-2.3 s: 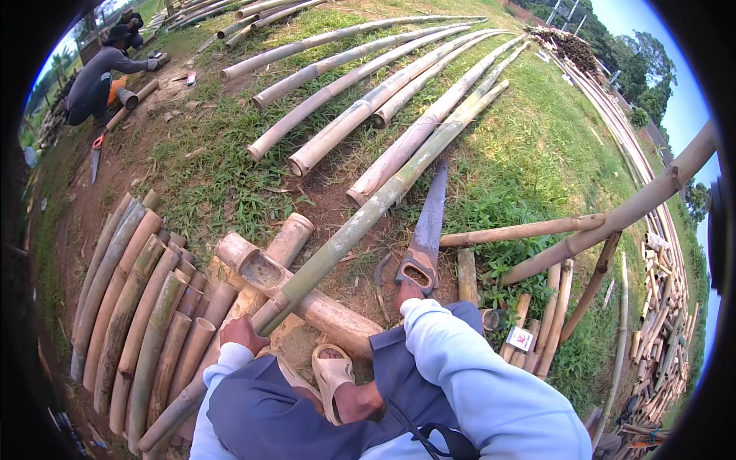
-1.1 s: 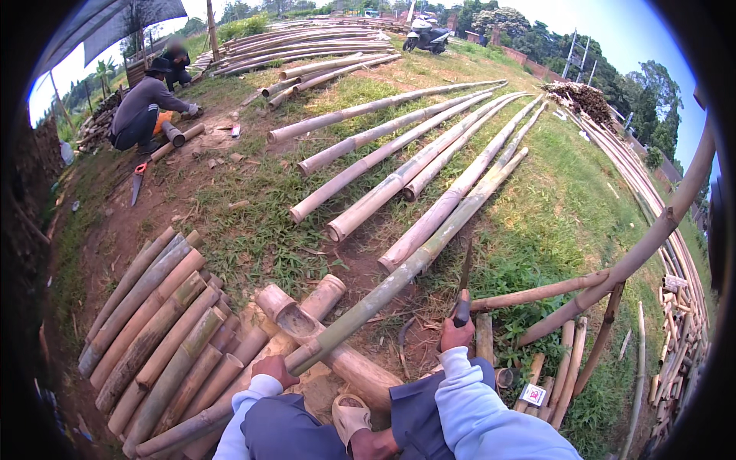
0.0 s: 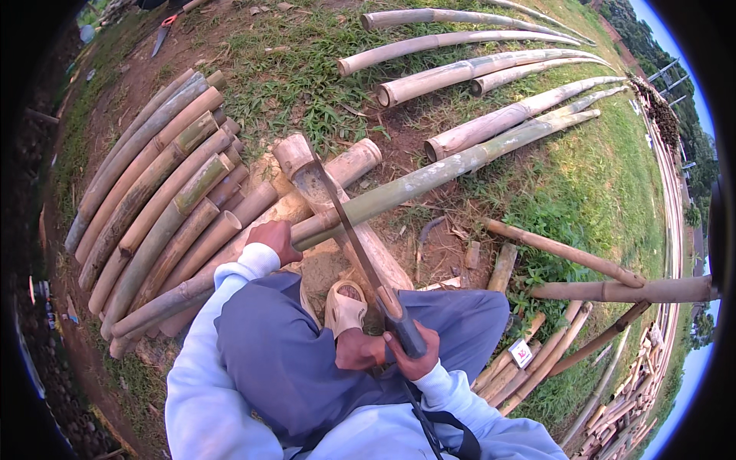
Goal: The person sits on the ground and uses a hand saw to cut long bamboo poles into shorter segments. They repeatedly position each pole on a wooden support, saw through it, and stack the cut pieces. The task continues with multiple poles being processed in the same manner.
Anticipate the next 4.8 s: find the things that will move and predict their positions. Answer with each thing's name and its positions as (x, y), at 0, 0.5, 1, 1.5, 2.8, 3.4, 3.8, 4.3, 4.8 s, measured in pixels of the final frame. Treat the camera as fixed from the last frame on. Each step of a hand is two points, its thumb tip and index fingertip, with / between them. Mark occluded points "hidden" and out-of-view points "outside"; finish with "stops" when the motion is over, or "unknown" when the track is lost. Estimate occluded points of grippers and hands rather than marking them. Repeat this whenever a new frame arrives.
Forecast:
hand saw: (368, 270) (372, 282) (374, 285) (371, 282) (358, 251) (370, 279) (357, 251) (358, 254) (354, 299)
thin bamboo measuring strip: (207, 279) (210, 279) (211, 278) (211, 279) (210, 277) (208, 280) (208, 278) (210, 280) (186, 283)
left hand: (295, 257)/(284, 239) (294, 257)/(280, 240) (296, 258)/(280, 240) (294, 257)/(279, 241) (296, 254)/(281, 237) (294, 256)/(279, 238) (294, 250)/(278, 234) (294, 251)/(280, 234) (269, 262)/(254, 235)
right hand: (384, 335)/(391, 326) (392, 353)/(394, 341) (402, 360)/(404, 341) (402, 363)/(402, 353) (379, 318)/(381, 311) (403, 365)/(401, 354) (380, 322)/(384, 314) (381, 329)/(384, 319) (386, 360)/(382, 352)

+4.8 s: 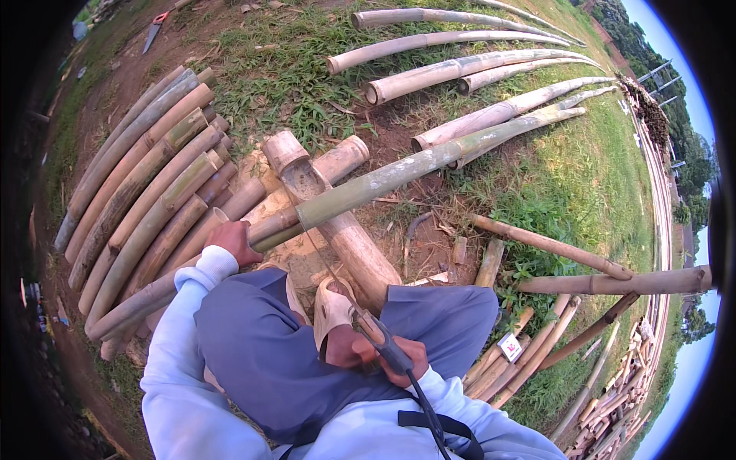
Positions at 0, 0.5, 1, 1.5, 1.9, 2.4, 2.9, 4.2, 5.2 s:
hand saw: (343, 293) (319, 296) (317, 297) (329, 278) (318, 248) (325, 266) (311, 248) (311, 238) (333, 276)
long green bamboo pole: (362, 190) (388, 187) (381, 177) (347, 168) (329, 172) (320, 176) stops
thin bamboo measuring strip: (175, 283) (162, 314) (155, 361) (164, 306) (166, 278) (167, 273) (169, 270) (178, 261) (175, 267)
left hand: (257, 259)/(242, 233) (243, 264)/(232, 250) (243, 270)/(233, 261) (247, 257)/(228, 241) (252, 247)/(235, 232) (256, 241)/(241, 225) stops
right hand: (377, 354)/(373, 346) (367, 370)/(371, 373) (369, 375)/(376, 371) (373, 342)/(372, 336) (366, 324)/(363, 315) (375, 350)/(370, 334) (360, 326)/(355, 315) (357, 312)/(357, 306) (386, 356)/(382, 344)

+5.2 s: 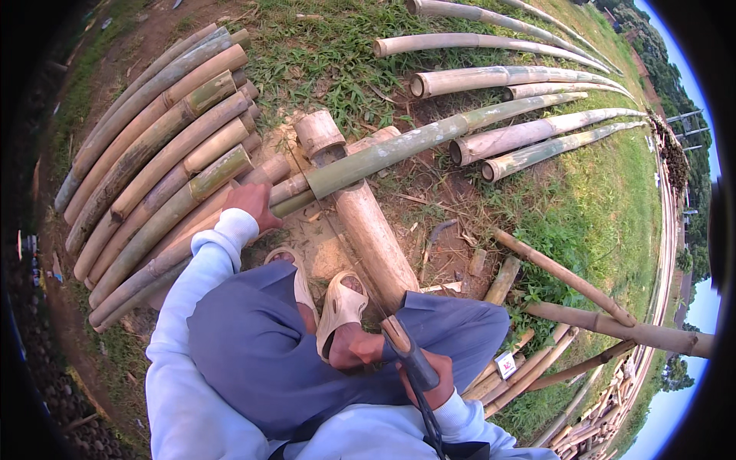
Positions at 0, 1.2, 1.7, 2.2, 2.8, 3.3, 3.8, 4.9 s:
hand saw: (359, 274) (334, 218) (338, 218) (330, 211) (332, 212) (326, 208) (352, 254) (359, 261)
long green bamboo pole: (362, 164) (343, 175) (343, 175) (343, 175) (343, 175) (350, 168) (349, 167) (343, 158)
thin bamboo measuring strip: (187, 247) (193, 268) (200, 316) (255, 249) stops
left hand: (277, 221)/(261, 198) (263, 245)/(255, 237) (268, 272)/(260, 269) (250, 248)/(245, 244) (259, 307)/(270, 283) (282, 221)/(261, 188) (277, 215)/(269, 196) (269, 204)/(259, 186)
right hand: (399, 364)/(398, 353) (359, 284)/(360, 274) (362, 285)/(362, 276) (354, 290)/(361, 276) (354, 295)/(363, 272) (350, 280)/(361, 268) (388, 349)/(391, 335) (392, 346)/(392, 327)

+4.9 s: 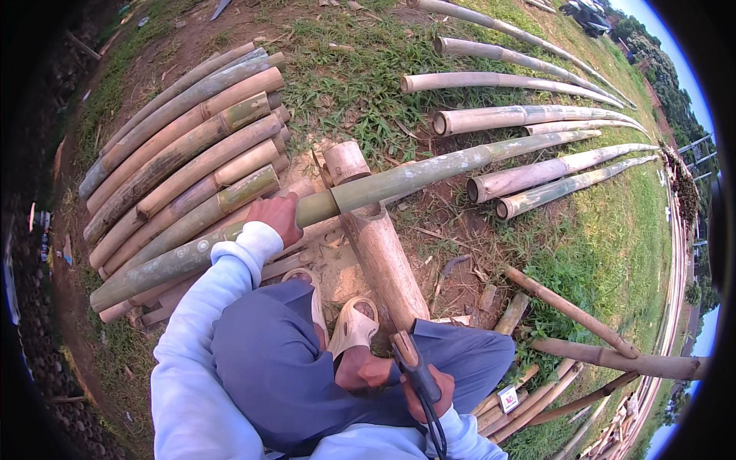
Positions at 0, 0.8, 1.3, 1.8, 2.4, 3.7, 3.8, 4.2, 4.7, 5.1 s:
hand saw: (376, 287) (362, 250) (360, 240) (352, 223) (365, 264) (344, 177) (345, 176) (358, 240) (352, 193) (352, 214)
long green bamboo pole: (368, 190) (364, 163) (370, 161) (363, 163) (360, 166) (377, 163) (378, 163) (369, 158) (377, 159) (365, 167)
left hand: (294, 227)/(286, 208) (296, 192)/(287, 172) (296, 192)/(286, 171) (293, 191)/(284, 172) (290, 194)/(283, 175) (300, 194)/(291, 173) (299, 195)/(290, 174) (293, 189)/(286, 171) (302, 191)/(291, 174) (303, 203)/(288, 183)
right hand: (400, 370)/(402, 352) (384, 348)/(388, 332) (376, 332)/(380, 318) (366, 309)/(368, 294) (386, 348)/(385, 333) (353, 252)/(357, 248) (350, 249)/(354, 245) (379, 342)/(380, 331) (363, 268)/(367, 262) (367, 287)/(369, 274)

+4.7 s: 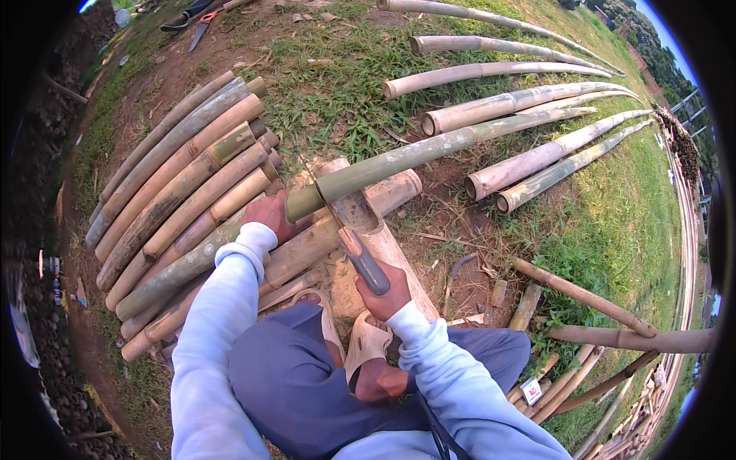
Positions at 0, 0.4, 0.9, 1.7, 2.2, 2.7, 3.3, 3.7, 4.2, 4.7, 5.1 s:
hand saw: (336, 219) (342, 240) (357, 230) (442, 218) (552, 262) (535, 255) (503, 255) (494, 260) stops
long green bamboo pole: (362, 174) (353, 183) (451, 144) (451, 144) (451, 144) (464, 136) (353, 190) (341, 211) (396, 227) stops
short green bamboo segment: hidden hidden (200, 264) (154, 182) stops
left hand: (292, 219)/(279, 204) (295, 231)/(279, 213) (261, 236)/(252, 213) (205, 143)/(199, 123) (286, 163)/(283, 140) (349, 197)/(335, 172) (167, 308)/(158, 280) (177, 295)/(167, 275) (453, 403)/(502, 368) (428, 424)/(473, 393) (413, 360)/(440, 300)
right hand: (360, 288)/(363, 281) (366, 305)/(367, 292) (389, 309)/(391, 299) (452, 319)/(457, 319) (501, 320)/(515, 311) (488, 283)/(504, 273) (466, 293)/(477, 277) (422, 282)/(434, 254) (428, 422)/(416, 341) (400, 405)/(394, 373) (375, 421)/(406, 380)

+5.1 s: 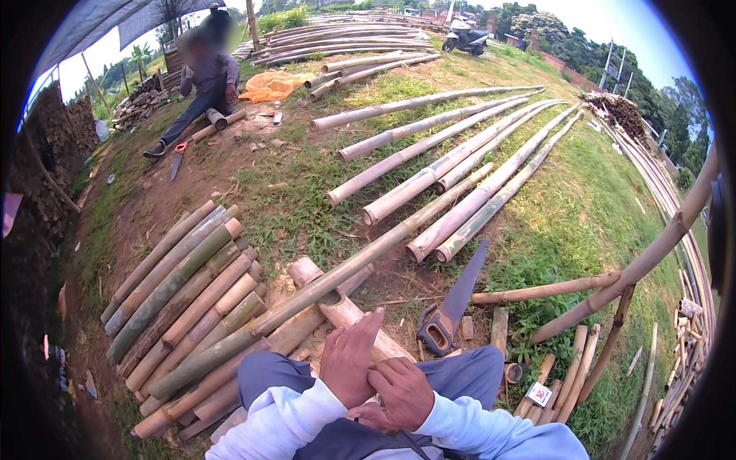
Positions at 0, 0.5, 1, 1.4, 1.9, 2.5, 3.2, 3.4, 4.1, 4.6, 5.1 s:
long green bamboo pole: (333, 279) (333, 279) (333, 279) (333, 279) (333, 279) (322, 295) (287, 327) (279, 323) (267, 335) stops
thin bamboo measuring strip: (207, 423) (207, 423) (207, 423) (207, 423) (207, 423) (207, 423) (207, 423) (207, 423) (207, 423) (179, 374) (189, 385)
left hand: (377, 366)/(373, 311) (400, 394)/(417, 350) (357, 364)/(342, 372) (369, 339)/(347, 354) (227, 306)/(233, 312) (301, 322)/(287, 293) (263, 351)/(251, 333) (243, 356)/(224, 334) (287, 400)/(286, 399) (276, 387)/(286, 391) (260, 393)/(268, 395)
right hand: (352, 408)/(372, 378) (368, 402)/(363, 399) (407, 355)/(391, 359) (411, 359)/(395, 366) (430, 358)/(416, 368) (401, 357)/(395, 370) (384, 342)/(382, 356) (348, 341)/(349, 346) (324, 352)/(319, 346) (322, 353)/(317, 345) (321, 366)/(319, 357)

